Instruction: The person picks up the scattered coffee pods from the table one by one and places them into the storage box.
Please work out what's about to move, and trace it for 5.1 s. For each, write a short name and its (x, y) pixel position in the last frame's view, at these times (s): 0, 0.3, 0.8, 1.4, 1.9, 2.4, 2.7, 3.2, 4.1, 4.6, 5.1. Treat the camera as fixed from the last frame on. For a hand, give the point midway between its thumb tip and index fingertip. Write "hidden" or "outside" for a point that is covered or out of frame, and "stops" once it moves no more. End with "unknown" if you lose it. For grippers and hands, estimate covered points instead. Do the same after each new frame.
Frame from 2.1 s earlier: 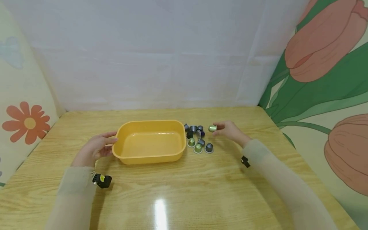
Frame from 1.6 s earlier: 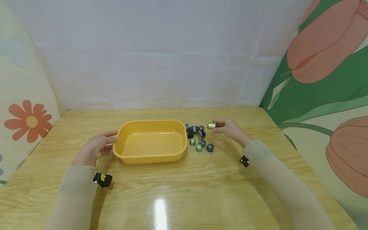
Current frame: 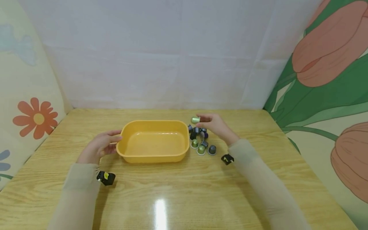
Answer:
green coffee pod: (195, 120) (193, 120) (187, 120) (181, 121) (177, 126) (172, 130) (169, 132) (165, 135) (161, 141) (159, 142) (157, 143)
right hand: (189, 120) (187, 120) (182, 120) (175, 122) (171, 126) (166, 130) (163, 132) (159, 135) (156, 141) (153, 143) (151, 144)

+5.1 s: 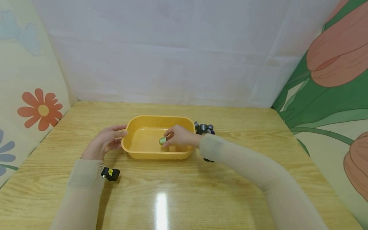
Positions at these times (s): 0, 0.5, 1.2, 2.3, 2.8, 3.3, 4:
green coffee pod: (163, 141) (161, 139) (158, 140) (155, 149) stops
right hand: (157, 141) (155, 140) (152, 140) (166, 128) (182, 123) (194, 123) (209, 127)

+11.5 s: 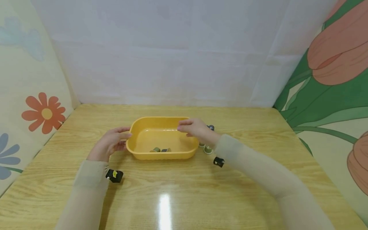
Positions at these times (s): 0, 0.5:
right hand: (171, 125) (187, 122)

